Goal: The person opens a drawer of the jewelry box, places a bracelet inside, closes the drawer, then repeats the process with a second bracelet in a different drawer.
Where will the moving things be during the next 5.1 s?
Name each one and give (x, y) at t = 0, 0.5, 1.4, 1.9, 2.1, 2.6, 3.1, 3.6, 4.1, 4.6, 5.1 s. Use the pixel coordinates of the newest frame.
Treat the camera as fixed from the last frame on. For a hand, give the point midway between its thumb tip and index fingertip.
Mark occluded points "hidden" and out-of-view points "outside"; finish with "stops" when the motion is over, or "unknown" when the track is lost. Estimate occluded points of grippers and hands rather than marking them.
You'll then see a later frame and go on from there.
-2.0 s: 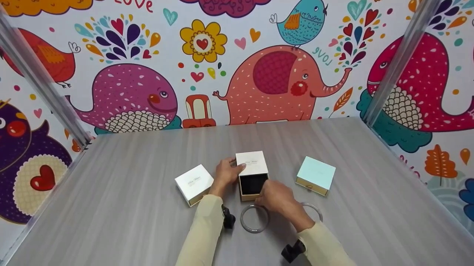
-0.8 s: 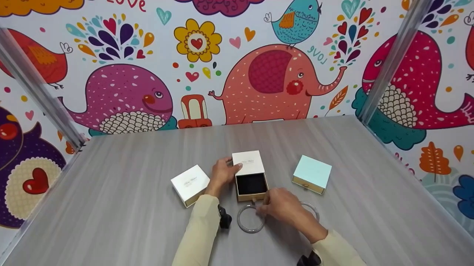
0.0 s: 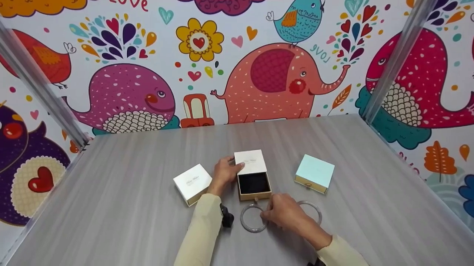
translucent gray bangle: (254, 218) (257, 218) (261, 211) (260, 195) (258, 190) (255, 184) (253, 183) stops
right hand: (263, 222) (269, 218) (274, 210) (272, 197) (271, 192) (268, 188) (266, 185) (263, 183) (262, 183) (264, 187) (256, 204)

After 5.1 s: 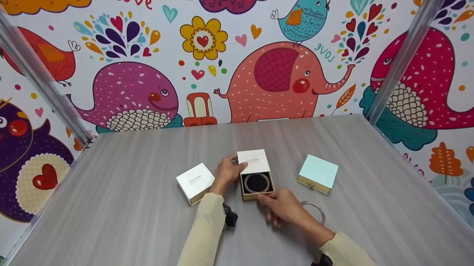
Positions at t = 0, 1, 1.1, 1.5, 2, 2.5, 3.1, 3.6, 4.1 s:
right hand: (259, 204) (256, 204) (256, 204) (255, 203) (254, 202) (255, 200) (254, 196) stops

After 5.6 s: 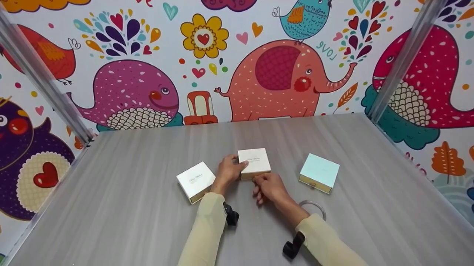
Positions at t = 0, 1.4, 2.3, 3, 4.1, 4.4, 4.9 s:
left hand: (243, 163) (241, 161) (282, 165) (305, 190) (315, 191) stops
right hand: (253, 185) (273, 179) (317, 160) (326, 161) (322, 169) stops

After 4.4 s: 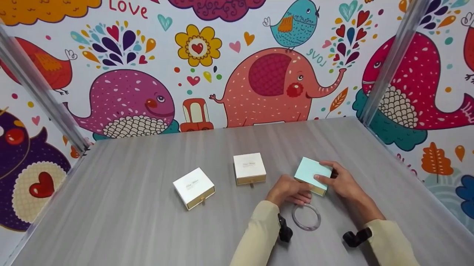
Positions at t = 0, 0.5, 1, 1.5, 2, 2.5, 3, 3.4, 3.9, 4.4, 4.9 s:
left hand: (311, 193) (310, 196) (310, 196) (307, 196) (306, 197) (302, 197) (302, 199) (299, 202) (298, 203) (298, 205) (297, 208)

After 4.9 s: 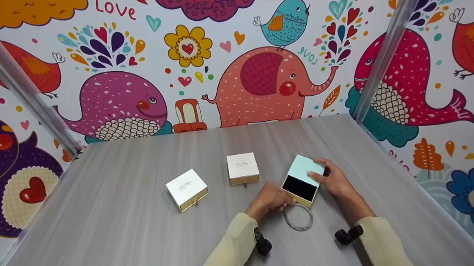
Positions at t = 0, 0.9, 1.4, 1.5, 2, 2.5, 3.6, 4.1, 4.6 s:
translucent gray bangle: (298, 216) (298, 216) (298, 220) (298, 220) (298, 223) (301, 228) (304, 208) (302, 194) (301, 191)
left hand: (290, 207) (289, 211) (290, 217) (289, 218) (288, 216) (291, 218) (292, 199) (292, 188) (291, 186)

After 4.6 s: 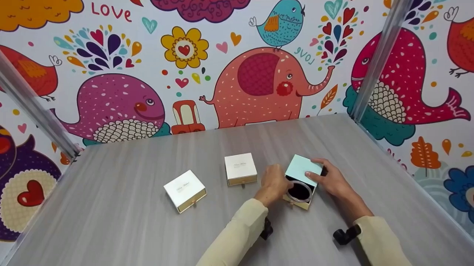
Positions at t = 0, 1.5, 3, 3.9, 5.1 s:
left hand: (289, 186) (287, 183) (292, 208) (292, 207) (297, 198)

